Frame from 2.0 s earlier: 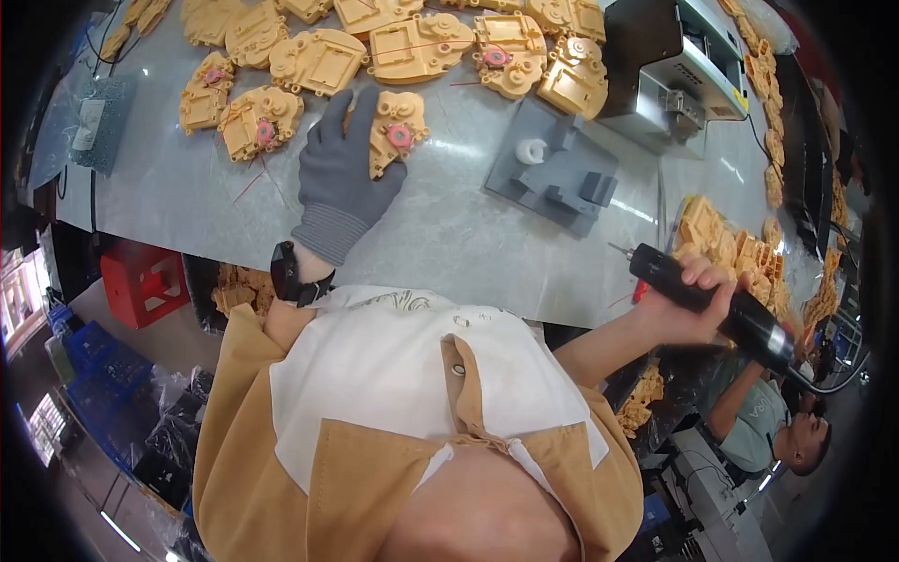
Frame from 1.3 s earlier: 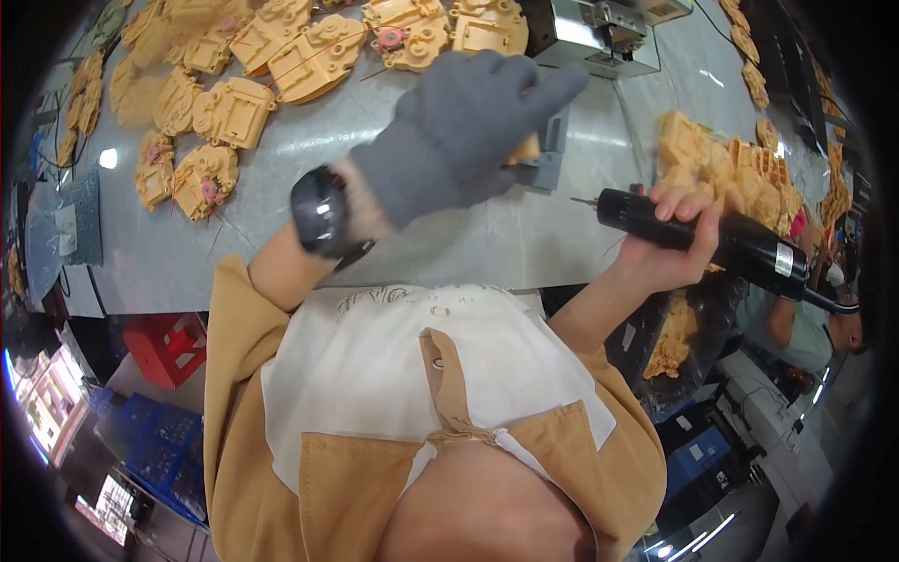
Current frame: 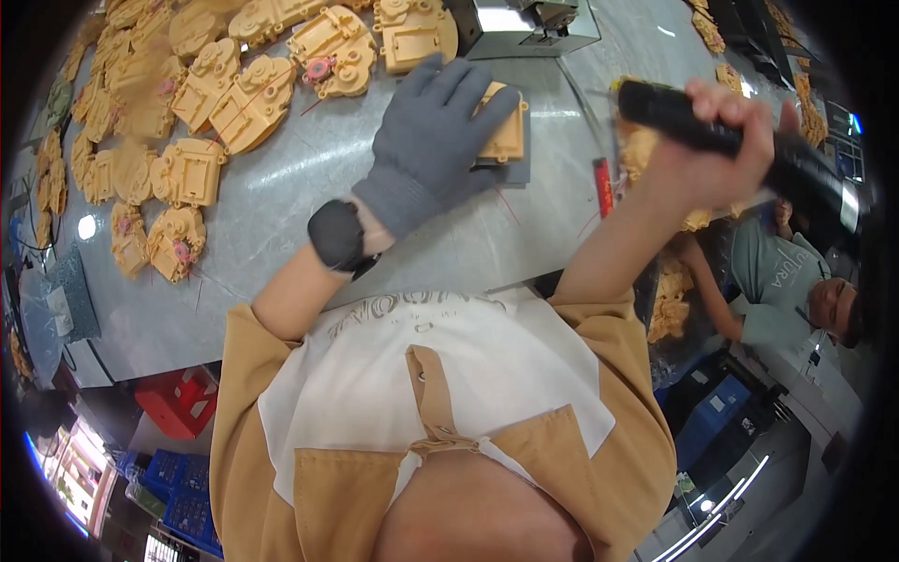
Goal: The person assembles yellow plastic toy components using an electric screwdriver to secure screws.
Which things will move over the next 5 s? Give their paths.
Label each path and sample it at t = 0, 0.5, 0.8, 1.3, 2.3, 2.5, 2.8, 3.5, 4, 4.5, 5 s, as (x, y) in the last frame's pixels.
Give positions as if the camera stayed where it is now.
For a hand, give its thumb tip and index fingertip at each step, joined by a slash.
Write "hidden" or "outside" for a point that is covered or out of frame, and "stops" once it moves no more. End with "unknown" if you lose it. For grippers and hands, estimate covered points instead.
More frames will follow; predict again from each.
black electric screwdriver: (737, 140) outside (717, 88) outside outside outside (705, 81) (611, 1) (592, 5) (674, 127) (643, 102)
yellow plastic gearbox housing: (485, 124) (444, 136) (452, 122) stops
left hand: (494, 166)/(517, 95) (454, 185)/(420, 101) (457, 178)/(424, 98) (454, 176)/(413, 96) (453, 176)/(414, 99) (454, 174)/(415, 99) (455, 176)/(416, 100) (447, 175)/(410, 99) (445, 178)/(410, 101) (454, 174)/(414, 94) (457, 175)/(417, 92)
right hand: (758, 115)/(765, 98) outside (655, 26)/(705, 15) outside outside outside (639, 31)/(689, 16) outside outside (597, 78)/(660, 32) (579, 74)/(565, 89)

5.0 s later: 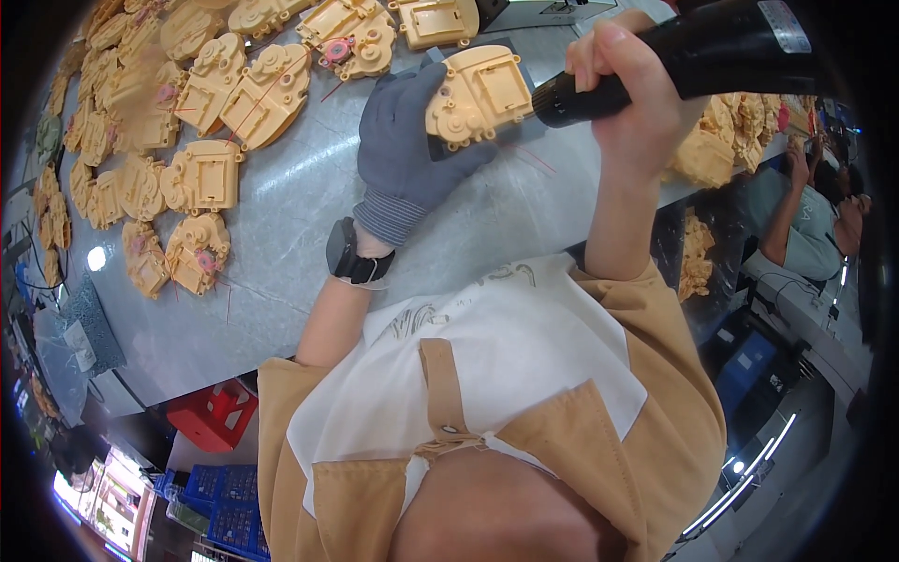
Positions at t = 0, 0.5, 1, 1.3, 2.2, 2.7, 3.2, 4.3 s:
black electric screwdriver: (681, 63) (666, 58) (664, 80) (747, 71) (697, 119) (637, 110) (624, 101) (681, 37)
right hand: (619, 37)/(606, 52) (548, 17)/outside (565, 56)/(615, 12) (727, 27)/(747, 8) (630, 87)/(684, 9) (521, 94)/(592, 17) (491, 99)/(535, 21) (575, 4)/outside

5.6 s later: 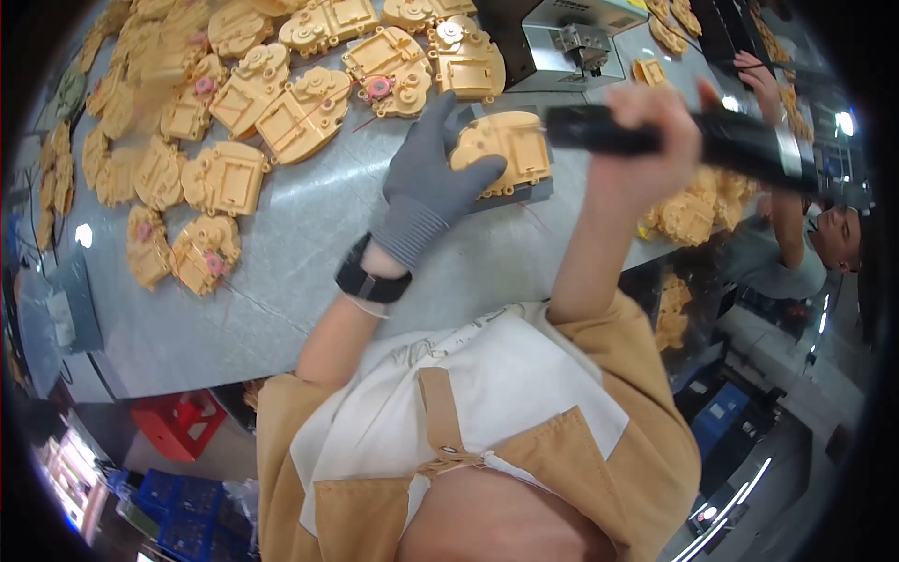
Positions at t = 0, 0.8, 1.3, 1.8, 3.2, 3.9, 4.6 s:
black electric screwdriver: (691, 138) (700, 199) (688, 171) (674, 171) (688, 225) (711, 219) (631, 51)
yellow plastic gearbox housing: (500, 152) (483, 169) (436, 206) hidden hidden hidden hidden
yellow plastic gearbox housing: (205, 253) (205, 253) (205, 253) (205, 253) (468, 162) (493, 167) (489, 159)
left hand: (500, 157)/(452, 96) (447, 159)/(411, 106) (362, 252)/(321, 188) (237, 414)/(231, 411) (463, 175)/(420, 122) (524, 218)/(528, 122) (491, 203)/(466, 130)
right hand: (667, 95)/(670, 75) (707, 173)/(726, 150) (697, 159)/(711, 132) (682, 148)/(686, 125) (689, 202)/(701, 183) (708, 198)/(725, 177) (652, 8)/outside

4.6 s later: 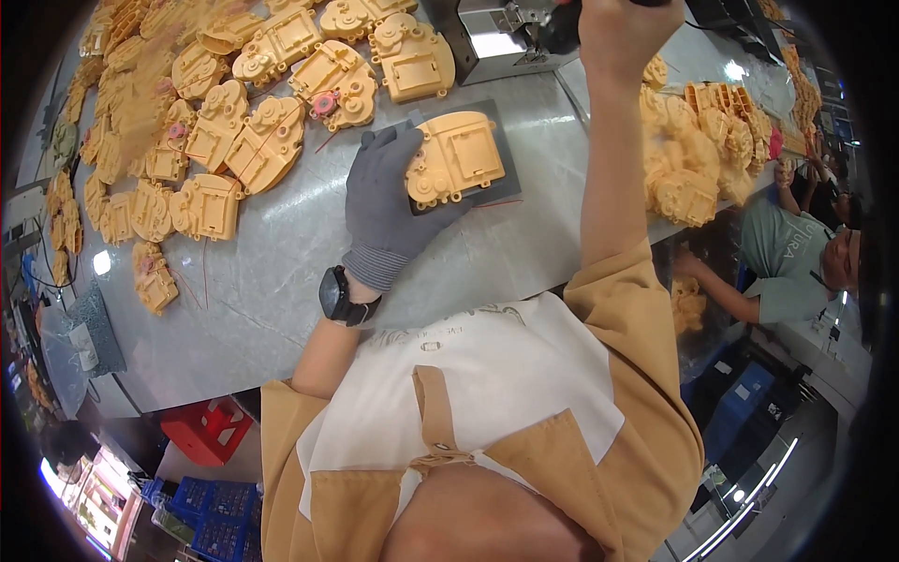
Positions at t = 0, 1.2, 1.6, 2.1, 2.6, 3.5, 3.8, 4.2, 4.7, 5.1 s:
black electric screwdriver: (579, 20) (638, 161) (622, 167) (715, 33) (691, 140) (573, 191) (561, 188) (716, 38) (691, 133) (612, 76)
left hand: (462, 204)/(423, 134) (462, 203)/(432, 132) (464, 202)/(435, 130) (460, 218)/(437, 141) (457, 204)/(434, 124) stops
right hand: outside (567, 132)/(626, 73) (526, 144)/(603, 93) outside (646, 94)/(697, 50) (484, 179)/(530, 101) (475, 181)/(510, 106) outside (623, 83)/(679, 34) (513, 59)/outside

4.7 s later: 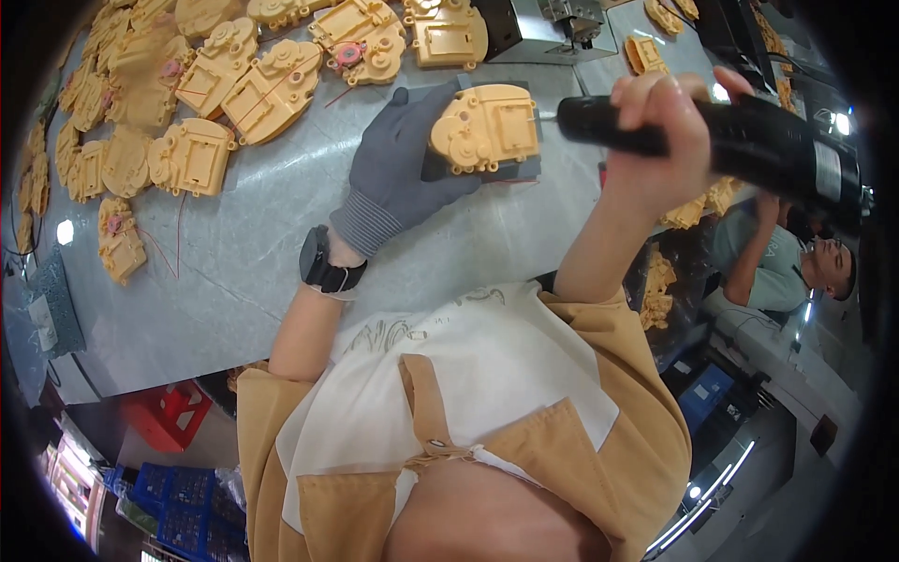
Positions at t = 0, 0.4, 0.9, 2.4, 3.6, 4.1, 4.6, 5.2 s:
black electric screwdriver: (716, 138) (666, 77) (606, 33) (697, 211) (663, 181) (653, 171) (725, 74) (717, 149)
yellow plastic gearbox housing: (447, 30) (447, 30) (447, 30) (447, 30) (514, 134) (506, 132) (474, 134) (472, 126)
left hand: (471, 177)/(455, 85) (471, 179)/(456, 90) (466, 178)/(457, 90) (153, 375)/(136, 361) (520, 180)/(537, 91) (515, 177)/(534, 88) (495, 171)/(503, 80) (465, 171)/(444, 91)
right hand: (668, 85)/(716, 55) (580, 42)/outside (549, 20)/outside (700, 187)/(717, 162) (640, 149)/(672, 143) (628, 135)/(653, 131) (699, 27)/(738, 33) (673, 89)/(721, 74)

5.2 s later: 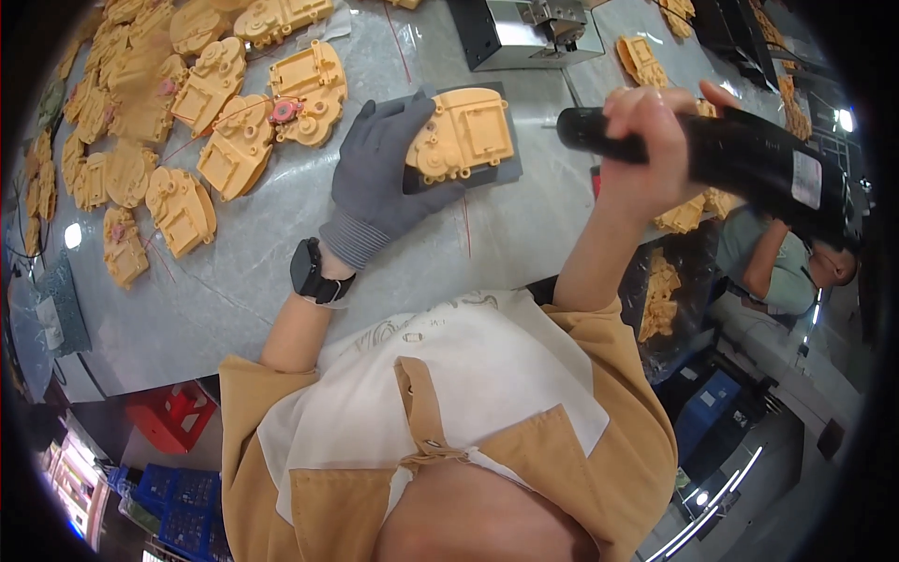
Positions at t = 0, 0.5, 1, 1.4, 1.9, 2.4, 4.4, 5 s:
black electric screwdriver: (705, 149) (669, 8) (685, 166) (678, 162) (638, 147) (738, 110) (698, 174) (659, 165)
left hand: (453, 180)/(429, 101) (457, 183)/(436, 103) (456, 180)/(435, 96) (458, 180)/(438, 96) stops
right hand: (655, 87)/(708, 69) outside (632, 122)/(691, 79) (601, 122)/(659, 79) (562, 115)/(631, 77) (701, 53)/(706, 51) (697, 157)/(744, 104) (613, 131)/(671, 87)

